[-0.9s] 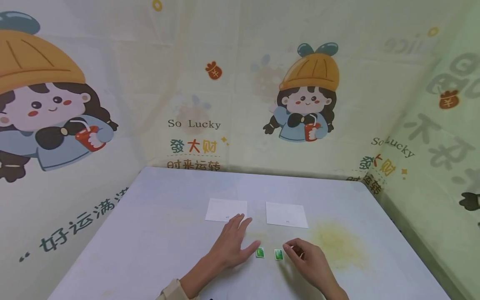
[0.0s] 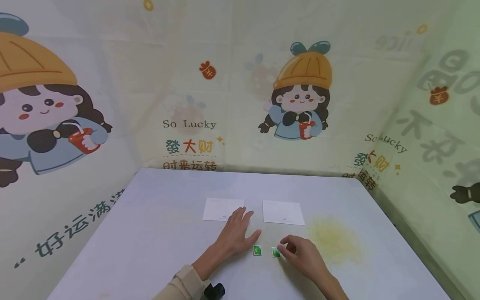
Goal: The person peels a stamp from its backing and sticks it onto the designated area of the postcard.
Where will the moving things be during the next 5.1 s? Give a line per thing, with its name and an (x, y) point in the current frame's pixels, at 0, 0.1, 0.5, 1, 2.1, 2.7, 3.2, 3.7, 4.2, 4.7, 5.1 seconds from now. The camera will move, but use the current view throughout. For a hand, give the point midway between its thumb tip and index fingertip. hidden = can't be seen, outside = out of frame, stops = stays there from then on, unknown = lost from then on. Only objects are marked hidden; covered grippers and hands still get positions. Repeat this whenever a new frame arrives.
left hand: (256, 224) (257, 223) (260, 219) (264, 218) (266, 219) (266, 220) (265, 219) (264, 219) (263, 219) (261, 222) (259, 226)

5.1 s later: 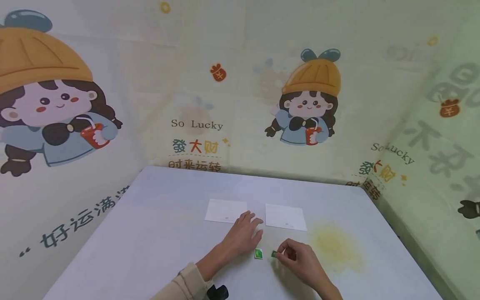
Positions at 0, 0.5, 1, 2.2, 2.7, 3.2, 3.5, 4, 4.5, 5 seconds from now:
green postage stamp: (275, 254) (272, 254) (270, 255) (263, 252) (264, 254) (263, 252) (263, 250) (263, 249) (262, 250) (259, 252)
left hand: (262, 229) (258, 237) (254, 242) (261, 256) (264, 257) (263, 256) (262, 256) (261, 255) (259, 258) (259, 259)
right hand: (277, 258) (275, 258) (273, 260) (270, 259) (267, 259) (266, 260) (265, 263) stops

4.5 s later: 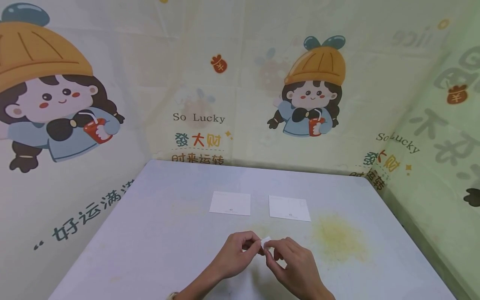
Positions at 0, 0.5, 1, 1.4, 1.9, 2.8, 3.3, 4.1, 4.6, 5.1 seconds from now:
small translucent white stamp backing: hidden hidden hidden hidden hidden (268, 244) (275, 240) (283, 255) stops
right hand: (267, 253) (266, 253) (265, 253) (264, 253) (263, 253) (272, 246) (279, 244) (280, 243) (275, 248) (265, 254)

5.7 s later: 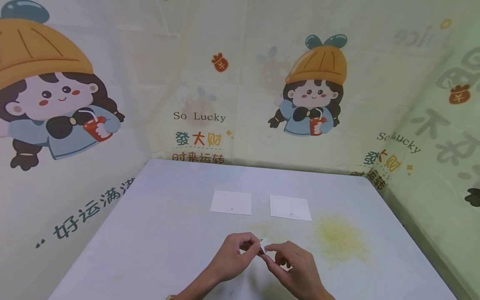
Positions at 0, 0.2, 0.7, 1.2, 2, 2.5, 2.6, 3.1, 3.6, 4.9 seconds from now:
green postage stamp: (264, 244) (264, 243) (264, 242) (266, 243) (279, 236) (282, 232) (282, 231) (283, 227) (285, 225) (299, 221)
left hand: (262, 252) (263, 251) (263, 250) (262, 247) (263, 243) (264, 240) (265, 239) (270, 237) (270, 235) (266, 222)
right hand: (266, 258) (267, 257) (269, 252) (271, 248) (283, 240) (285, 236) (286, 235) (287, 232) (290, 228) (303, 225)

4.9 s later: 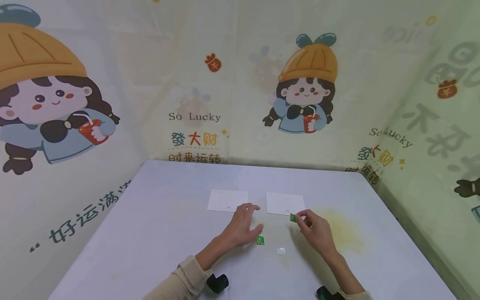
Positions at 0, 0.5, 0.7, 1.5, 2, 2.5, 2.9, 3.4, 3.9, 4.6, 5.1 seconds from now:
green postage stamp: (293, 217) (297, 216) (297, 214) (299, 210) (299, 208) (297, 205) (298, 204) (301, 202) stops
left hand: (261, 219) (262, 216) (263, 215) (268, 209) (265, 207) (264, 206) (265, 205) (266, 205) stops
right hand: (298, 220) (301, 218) (301, 216) (304, 212) (303, 209) (301, 206) (303, 205) (306, 202) (305, 200) stops

